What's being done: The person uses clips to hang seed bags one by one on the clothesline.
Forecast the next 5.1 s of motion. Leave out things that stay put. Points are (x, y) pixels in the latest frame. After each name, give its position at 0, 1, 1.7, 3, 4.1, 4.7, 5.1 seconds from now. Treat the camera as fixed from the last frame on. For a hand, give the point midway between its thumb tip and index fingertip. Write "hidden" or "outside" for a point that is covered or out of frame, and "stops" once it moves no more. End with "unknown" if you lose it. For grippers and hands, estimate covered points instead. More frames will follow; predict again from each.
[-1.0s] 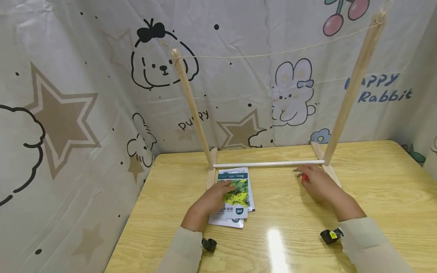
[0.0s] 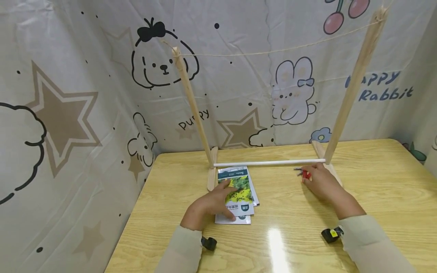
sunflower seed bag: (236, 192) (236, 188) (235, 181) (228, 169) stops
left hand: (236, 200) (232, 200) (229, 191) (220, 170) (218, 165) stops

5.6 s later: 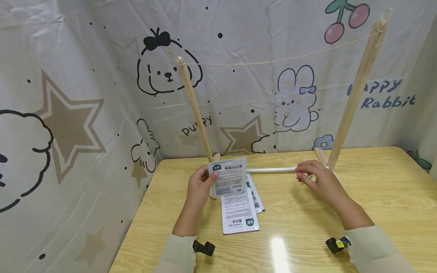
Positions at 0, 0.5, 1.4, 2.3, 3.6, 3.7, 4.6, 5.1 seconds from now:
sunflower seed bag: (228, 177) (226, 172) (224, 167) (221, 160) (218, 154) (218, 154) (217, 147) (215, 141)
red clothespin: (300, 177) (300, 175) (301, 172) (303, 167) (306, 164) (306, 163) (310, 157) (311, 156)
left hand: (218, 169) (215, 165) (214, 161) (210, 152) (206, 147) (206, 147) (205, 139) (202, 133)
right hand: (294, 173) (294, 171) (295, 168) (297, 163) (302, 160) (302, 160) (305, 154) (307, 152)

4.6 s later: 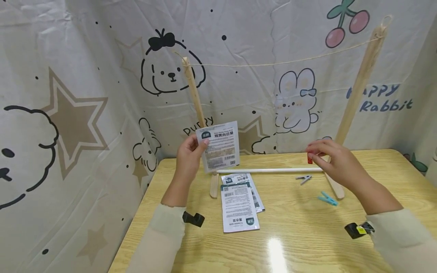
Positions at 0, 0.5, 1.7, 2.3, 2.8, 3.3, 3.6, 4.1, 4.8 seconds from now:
sunflower seed bag: (219, 146) (217, 140) (213, 129) (213, 125) (212, 123) (212, 122) (212, 120) (212, 120) (213, 116)
red clothespin: (310, 158) (312, 156) (311, 148) (306, 143) (304, 136) (302, 131) (300, 127) (298, 118) (291, 109)
left hand: (207, 139) (205, 133) (201, 122) (200, 117) (198, 115) (198, 113) (198, 112) (199, 112) (199, 108)
right hand: (305, 154) (307, 153) (307, 146) (303, 143) (304, 137) (302, 133) (300, 130) (297, 123) (291, 112)

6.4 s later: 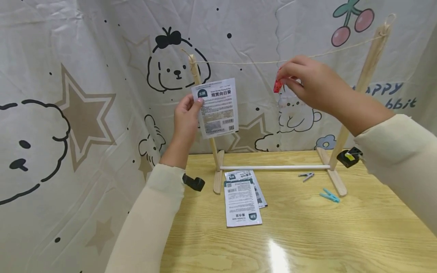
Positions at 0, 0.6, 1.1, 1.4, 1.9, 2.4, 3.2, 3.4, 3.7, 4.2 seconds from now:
sunflower seed bag: (216, 108) (218, 106) (218, 103) (219, 102) (219, 100) (220, 99) stops
red clothespin: (278, 84) (268, 77) (258, 73) (251, 68) (240, 61) (234, 56) (228, 59) (228, 59) (225, 62) (224, 65)
left hand: (202, 98) (203, 96) (204, 92) (204, 91) stops
right hand: (279, 83) (269, 76) (258, 71) (253, 66) (243, 58) (236, 53) (230, 50) (229, 51) (227, 55) (224, 58)

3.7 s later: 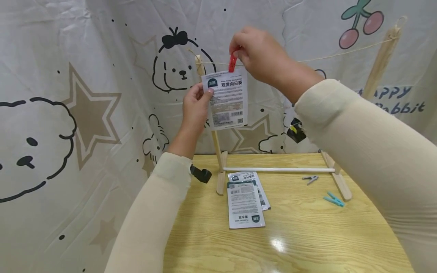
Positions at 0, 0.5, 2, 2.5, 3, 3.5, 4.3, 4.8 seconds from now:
red clothespin: (232, 63) (230, 66) (224, 66) stops
left hand: (212, 88) (214, 89) (209, 89) (210, 92) (210, 98) (206, 102) (208, 110) (212, 115)
right hand: (233, 56) (231, 59) (227, 62) (233, 66) (240, 70) (247, 74) (255, 85) (260, 91)

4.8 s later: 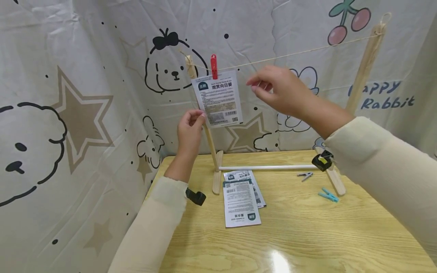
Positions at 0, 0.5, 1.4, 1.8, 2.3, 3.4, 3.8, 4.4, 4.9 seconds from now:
left hand: (204, 114) (210, 119) (213, 127) (218, 132) (220, 136) (225, 143) (226, 145) (228, 149) (231, 153)
right hand: (250, 89) (258, 92) (272, 101) (279, 102) (285, 106) (292, 119) (298, 121) (302, 131) (302, 139)

